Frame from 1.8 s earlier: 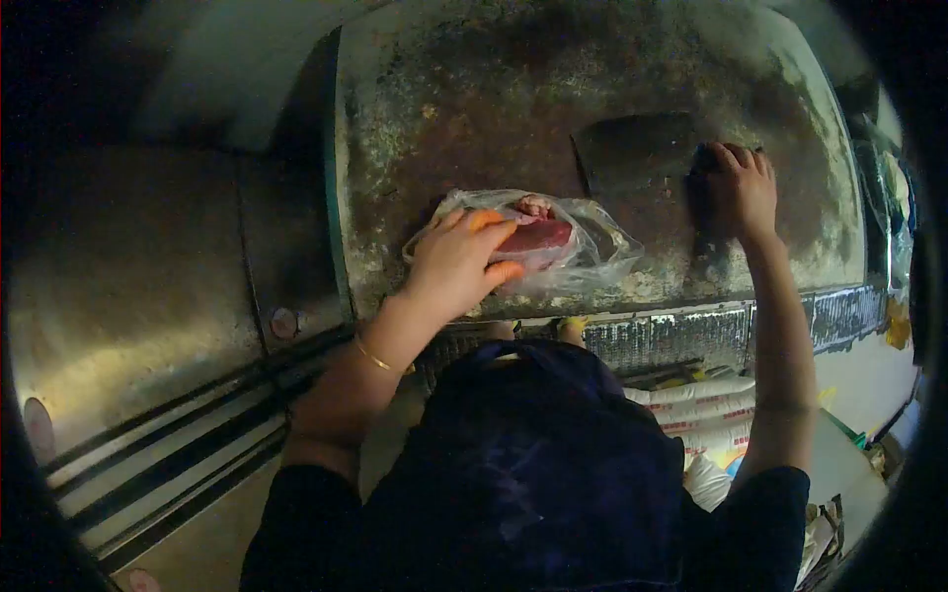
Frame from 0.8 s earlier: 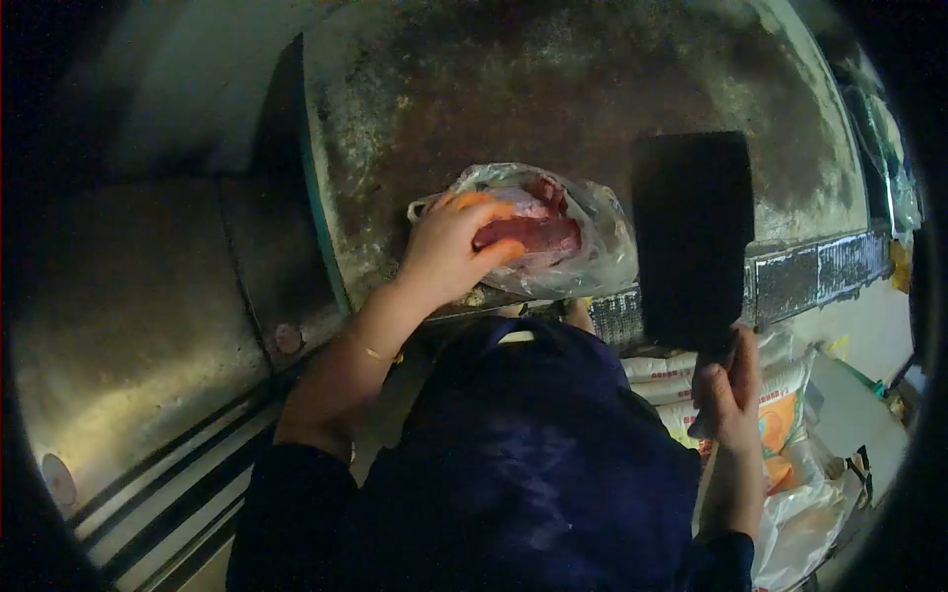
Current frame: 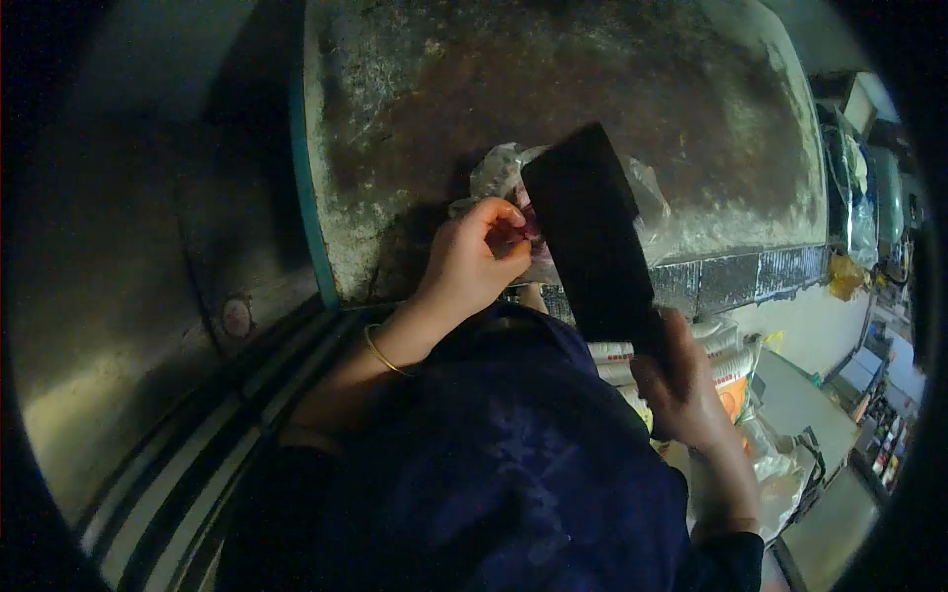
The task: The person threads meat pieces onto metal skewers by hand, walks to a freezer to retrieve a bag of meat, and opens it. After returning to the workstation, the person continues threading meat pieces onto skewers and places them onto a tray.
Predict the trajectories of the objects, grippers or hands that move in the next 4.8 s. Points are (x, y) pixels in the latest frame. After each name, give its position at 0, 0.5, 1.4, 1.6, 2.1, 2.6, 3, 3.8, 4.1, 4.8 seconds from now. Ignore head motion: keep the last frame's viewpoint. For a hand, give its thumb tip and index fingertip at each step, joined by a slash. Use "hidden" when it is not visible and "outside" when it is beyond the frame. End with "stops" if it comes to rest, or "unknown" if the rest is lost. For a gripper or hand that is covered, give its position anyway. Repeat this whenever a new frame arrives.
cleaver: (592, 241) (564, 229) (543, 224) (539, 248) (708, 126) (687, 115) (687, 115) (687, 115) (687, 115) hidden
clear plastic bag of meat: (511, 185) (511, 185) (511, 185) (511, 185) (511, 185) (710, 256) (694, 247) (619, 307) (503, 336) (280, 351)
steel freezer door: (237, 229) (237, 229) (237, 229) (237, 229) (237, 229) (237, 229) (237, 229) (237, 229) (247, 282) (258, 259)
small piece of raw meat: (515, 232) (511, 233) (490, 232) (497, 251) hidden hidden hidden hidden hidden hidden
left hand: (523, 248)/(517, 222) (517, 246)/(508, 226) (501, 240)/(489, 224) (497, 257)/(493, 241) (439, 205)/(429, 196) (677, 213)/(739, 195) (603, 301)/(625, 269) (592, 341)/(596, 289) (302, 389)/(294, 374) (335, 371)/(334, 342)
right hand: (643, 359)/(645, 307) (595, 341)/(605, 295) (589, 344)/(596, 296) (589, 353)/(593, 309) (708, 212)/(725, 168) (757, 234)/(743, 228) (765, 188)/(749, 173) (610, 295)/(619, 187) (560, 258)/(548, 228) (349, 367)/(349, 363)

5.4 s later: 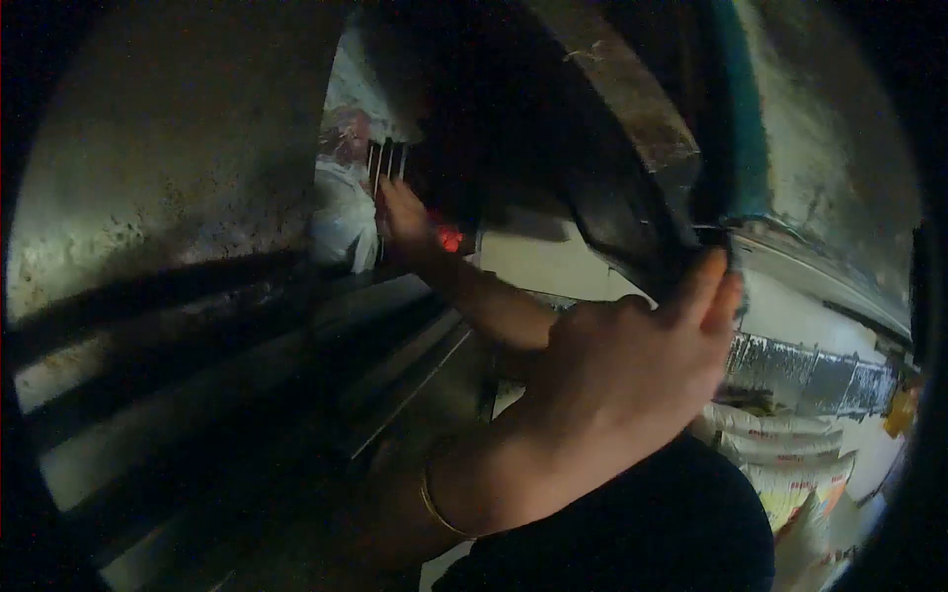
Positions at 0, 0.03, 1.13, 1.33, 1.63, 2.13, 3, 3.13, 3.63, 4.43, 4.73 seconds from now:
left hand: (678, 339)/(697, 286) (675, 341)/(693, 290) (816, 135)/(777, 85) unknown

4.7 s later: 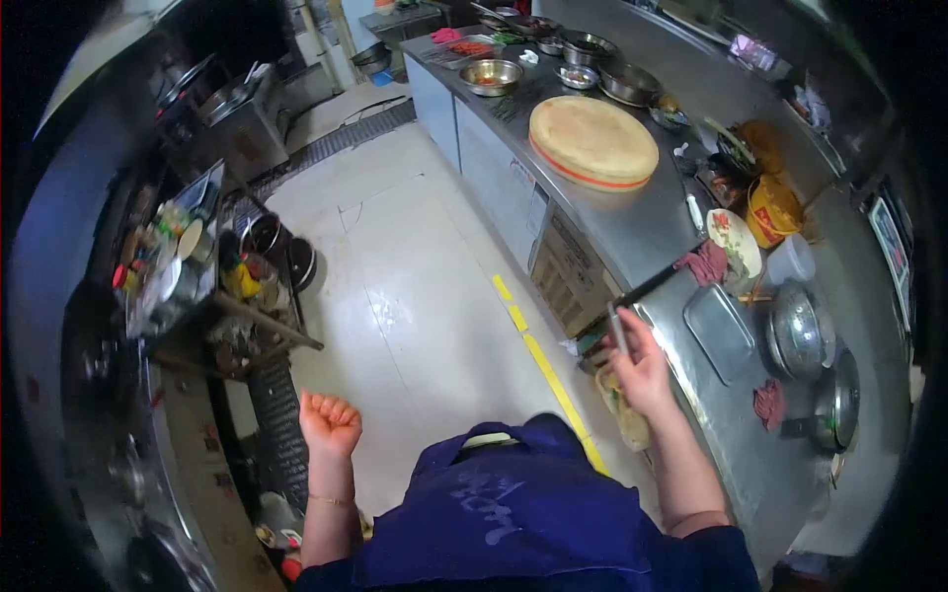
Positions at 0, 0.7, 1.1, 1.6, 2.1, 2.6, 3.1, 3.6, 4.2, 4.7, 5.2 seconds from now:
cleaver: (610, 303) (610, 121) (609, 120) (609, 120) (609, 120) (609, 120) (609, 120) (609, 120) (609, 120) (609, 120) (592, 98)
small piece of raw meat: hidden (405, 88) (462, 44) (466, 60) (471, 76) (479, 70) (486, 64) (494, 58) (498, 61) (491, 59) (558, 93)
metal skewer with meat: (487, 83) (487, 83) (483, 82) (532, 85) (538, 94) (541, 92) (538, 86) (511, 78) (500, 76) stops
left hand: (303, 390)/(316, 414) (399, 81)/(401, 83) (464, 46)/(466, 44) (482, 72)/(483, 72) (469, 75)/(474, 78) (498, 92)/(499, 93) (494, 72)/(484, 77) (496, 52)/(500, 59) (496, 49)/(503, 61) (496, 60)/(493, 62) (557, 93)/(563, 92)
right hand: (615, 356)/(622, 312) (576, 97)/(577, 92) (472, 77)/(467, 82) (504, 79)/(510, 80) (504, 87)/(513, 90) (507, 86)/(516, 88) (506, 79)/(513, 81) (507, 77)/(509, 74) (587, 104)/(594, 96) (613, 131)/(622, 120) (578, 102)/(588, 102)

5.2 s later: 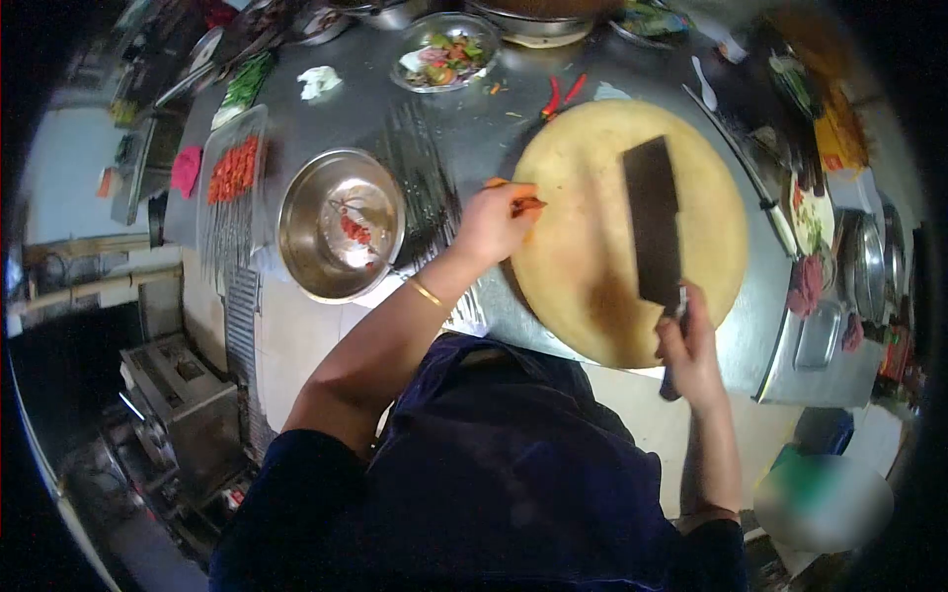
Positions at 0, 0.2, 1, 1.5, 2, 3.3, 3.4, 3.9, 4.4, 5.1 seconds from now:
cleaver: (655, 228) (579, 240) (553, 229) (651, 212) stops
small piece of raw meat: (527, 204) (523, 206) (509, 207) (333, 228) (313, 242) (282, 224) (294, 238) (282, 212) (519, 214) (565, 186)
small scrap of raw meat: hidden hidden hidden (534, 217) (534, 217) (534, 217) (534, 217) (534, 217) (534, 217) (487, 235)
metal skewer with meat: (358, 234) (358, 234) (358, 234) (358, 234) (352, 235) (325, 276) (323, 274) (324, 247) (525, 256) (578, 229)
left hand: (527, 207)/(530, 188) (514, 213)/(510, 201) (513, 212)/(510, 205) (325, 211)/(335, 213) (308, 235)/(311, 232) (274, 218)/(286, 218) (283, 225)/(296, 225) (278, 223)/(304, 213) (424, 259)/(442, 229) (484, 234)/(490, 228)
right hand: (669, 320)/(675, 281) (608, 342)/(615, 299) (580, 306)/(585, 271) (664, 290)/(671, 259) (375, 274)/(374, 252) (339, 342)/(335, 321) (333, 335)/(330, 317) (327, 304)/(321, 291) (499, 352)/(502, 328) (595, 319)/(597, 294)

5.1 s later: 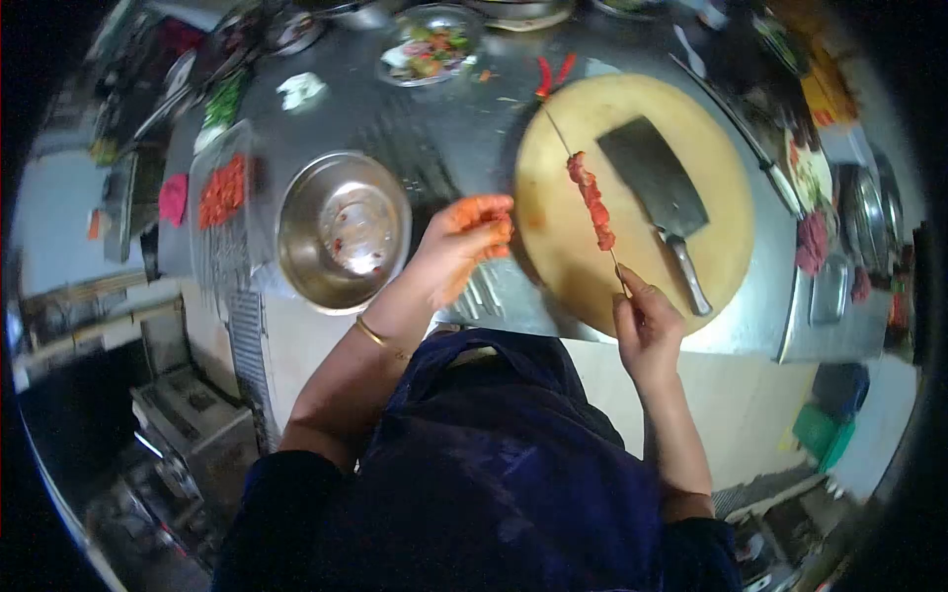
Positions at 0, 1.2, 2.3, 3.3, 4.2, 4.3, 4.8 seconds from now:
small scrap of raw meat: (501, 223) (187, 259) (181, 250) (187, 253) (187, 250) (186, 250) (181, 256)
metal skewer with meat: (594, 207) hidden (213, 184) (241, 193) (242, 179) stops
left hand: (500, 222)/(504, 216) (173, 254)/(180, 251) (167, 248)/(174, 244) (172, 254)/(180, 248) (174, 249)/(180, 246) (172, 251)/(179, 247) (168, 258)/(174, 254)
right hand: (623, 298)/(623, 271) (71, 295)/(71, 306) (198, 240)/(202, 237) (220, 246)/(225, 246) (215, 235)/(221, 232) stops

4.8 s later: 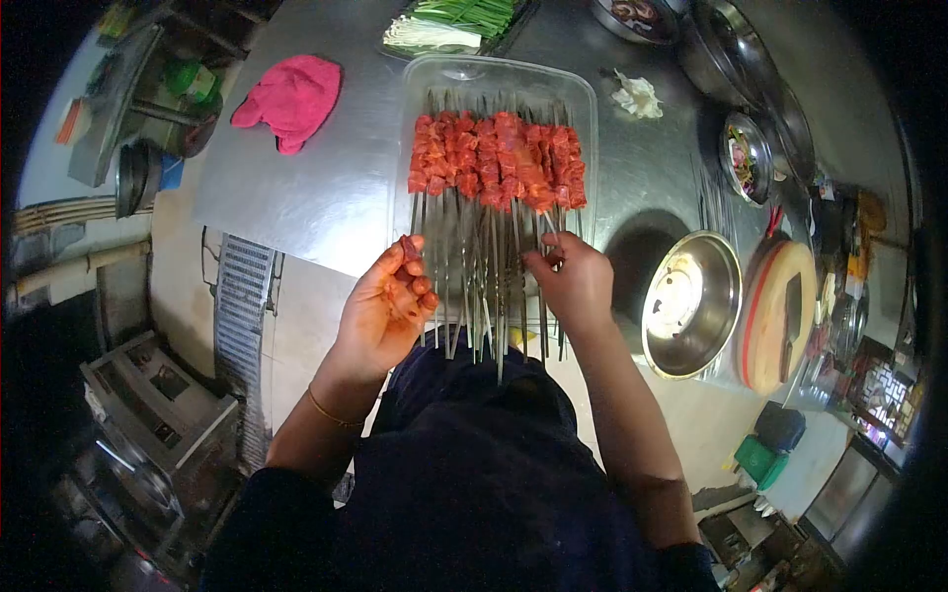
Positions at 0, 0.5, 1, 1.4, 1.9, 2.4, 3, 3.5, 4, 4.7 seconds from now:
small scrap of raw meat: (409, 249) (397, 251) (394, 215) (413, 214) (481, 245) (575, 286) (410, 266) (343, 237) (350, 239) (354, 247)
metal skewer with meat: (533, 181) (526, 172) (525, 224) (517, 310) (571, 350) (631, 372) (559, 187) (516, 126) (439, 160) (439, 159)
left hand: (393, 248)/(414, 244) (381, 251)/(400, 245) (372, 220)/(391, 209) (382, 219)/(406, 213) (442, 248)/(481, 235) (562, 290)/(574, 277) (393, 260)/(406, 254) (329, 232)/(341, 224) (335, 233)/(351, 226) (337, 241)/(353, 234)
right hand: (536, 253)/(547, 246) (557, 246)/(554, 234) (558, 320)/(552, 303) (561, 388)/(548, 377) (606, 412)/(596, 401) (657, 416)/(648, 408) (567, 264)/(580, 255) (535, 220)/(541, 223) (452, 245)/(468, 240) (472, 237)/(466, 239)

